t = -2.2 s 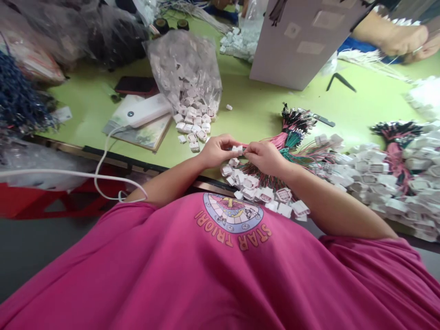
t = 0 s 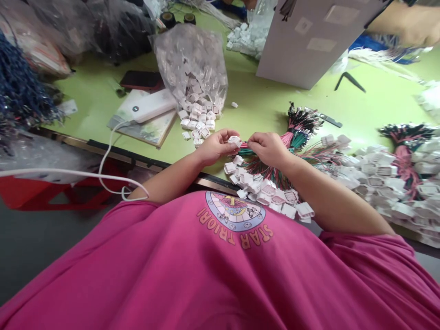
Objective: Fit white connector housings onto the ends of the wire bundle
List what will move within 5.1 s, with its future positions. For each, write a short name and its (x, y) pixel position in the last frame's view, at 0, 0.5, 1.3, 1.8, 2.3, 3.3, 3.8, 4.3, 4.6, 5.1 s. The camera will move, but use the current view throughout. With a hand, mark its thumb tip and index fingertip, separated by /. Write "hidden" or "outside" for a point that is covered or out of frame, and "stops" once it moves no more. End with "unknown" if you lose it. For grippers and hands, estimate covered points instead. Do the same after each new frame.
white connector housing: (234, 140) (237, 145) (239, 159) (238, 148) (238, 146) (240, 151) hidden hidden hidden hidden
white connector housing: hidden hidden hidden hidden hidden hidden hidden (199, 144) (221, 146) (238, 143)
left hand: (240, 148)/(237, 137) (243, 154)/(240, 144) (241, 169)/(242, 157) (243, 155)/(241, 147) (243, 151)/(240, 143) (245, 158)/(244, 149) (249, 201)/(264, 188) (202, 150)/(200, 144) (225, 151)/(222, 140) (244, 151)/(241, 141)
right hand: (250, 143)/(246, 148) (246, 145)/(245, 150) (254, 141)/(250, 142) (256, 142)/(252, 139) (258, 152)/(255, 156) (249, 155)/(246, 160) (252, 151)/(249, 152) (251, 149)/(247, 151) (247, 148)/(245, 150) (252, 143)/(251, 150)

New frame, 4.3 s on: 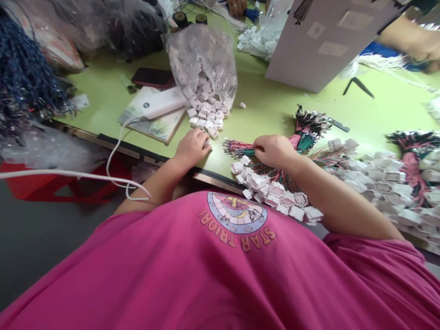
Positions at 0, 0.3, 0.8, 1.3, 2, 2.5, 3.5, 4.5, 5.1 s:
white connector housing: (206, 142) (229, 145) (246, 143) (245, 147) (247, 150) (247, 170) (248, 143) (249, 146) (251, 148)
left hand: (209, 148)/(207, 142) (233, 150)/(231, 140) (252, 151)/(249, 141) (250, 154)/(248, 147) (252, 157)/(248, 150) (248, 176)/(252, 169) (254, 149)/(251, 142) (258, 151)/(252, 146) (258, 154)/(254, 148)
right hand: (258, 149)/(254, 152) (255, 147)/(253, 150) (260, 143)/(259, 150) (258, 146)/(259, 154) (255, 148)/(252, 153) (259, 145)/(255, 148) (266, 151)/(259, 150) (262, 155)/(261, 159) (260, 154)/(257, 157)

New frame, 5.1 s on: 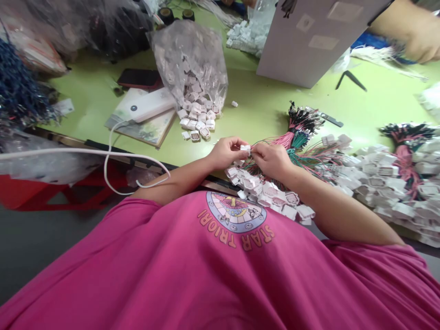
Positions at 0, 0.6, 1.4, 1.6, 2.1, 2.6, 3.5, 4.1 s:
white connector housing: hidden hidden hidden (207, 137) (234, 138) (234, 143) (237, 150) (237, 149)
left hand: (251, 155)/(248, 148) (249, 194)/(265, 181) (209, 143)/(209, 136) (209, 139)/(209, 134) (238, 131)/(240, 133) (241, 148)/(237, 143) (242, 156)/(242, 151) (241, 159)/(241, 152)
right hand: (253, 154)/(251, 157) (249, 154)/(249, 154) (252, 152)/(250, 150) (245, 155)/(240, 154) (251, 145)/(250, 148) (252, 144)/(249, 149) (245, 150)/(245, 155) (249, 144)/(247, 148)

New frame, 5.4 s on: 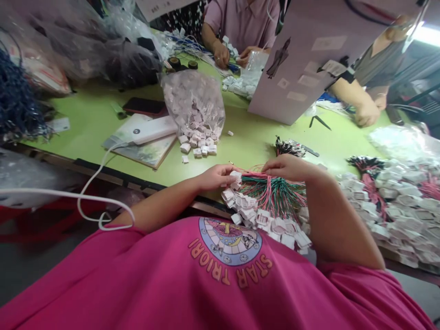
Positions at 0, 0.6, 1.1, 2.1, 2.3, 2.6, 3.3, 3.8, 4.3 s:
white connector housing: (235, 176) (233, 165) (235, 166) (237, 170) (236, 169) (236, 171) (237, 170) (256, 204) hidden
left hand: (240, 179)/(242, 175) (238, 166)/(238, 166) (241, 168)/(237, 165) (244, 172)/(237, 173) (243, 172)/(236, 172) (242, 174)/(235, 173) (245, 175)/(237, 171) (258, 216)/(255, 202) (221, 169)/(224, 161)
right hand: (266, 170)/(263, 174) (255, 170)/(251, 170) (245, 173)/(246, 177) (246, 177)/(245, 178) (247, 174)/(247, 177) (246, 178)/(246, 179) (246, 174)/(245, 175) (254, 177)/(253, 179) (244, 179)/(242, 179)

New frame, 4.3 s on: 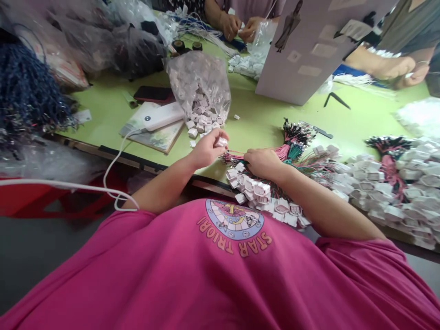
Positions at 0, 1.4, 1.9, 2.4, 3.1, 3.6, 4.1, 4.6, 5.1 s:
white connector housing: (222, 141) (239, 153) (241, 155) (241, 152) (240, 162) (242, 159) (244, 154) (245, 158) (254, 176)
left hand: (227, 150)/(229, 143) (243, 143)/(242, 151) (246, 162)/(244, 153) (246, 159)/(243, 150) (243, 169)/(244, 161) (246, 165)/(246, 158) (248, 157)/(247, 153) (250, 165)/(246, 156) (257, 184)/(258, 174)
right hand: (250, 161)/(249, 162) (249, 155)/(250, 162) (249, 156)/(250, 162) (251, 155)/(250, 160) (253, 152)/(249, 151) (259, 149)/(255, 149) (260, 158)/(257, 163) (257, 161)/(256, 167) (265, 158)/(261, 161)

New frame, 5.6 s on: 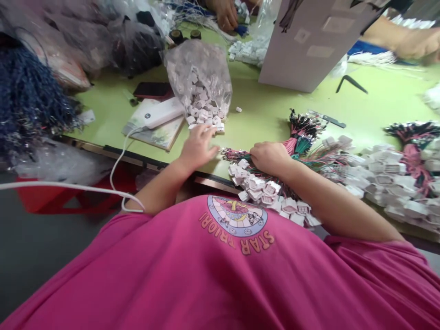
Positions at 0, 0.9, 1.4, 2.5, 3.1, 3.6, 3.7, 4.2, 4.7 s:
white connector housing: hidden (213, 131) (219, 137) (247, 138) (245, 139) (247, 146) (247, 145) (246, 145) (245, 153)
left hand: (222, 150)/(222, 132) (216, 134)/(217, 126) (221, 141)/(224, 132) (244, 145)/(248, 136) (244, 147)/(246, 140) (247, 153)/(249, 145) (247, 151)/(249, 144) (245, 153)/(247, 146) (241, 158)/(251, 151)
right hand: (253, 156)/(254, 159) (254, 151)/(249, 151) (255, 149)/(249, 150) (252, 148)/(252, 152) (257, 145)/(254, 149) (253, 147)/(251, 152) (255, 147)/(253, 152) (254, 147)/(253, 152) (258, 148)/(254, 150)

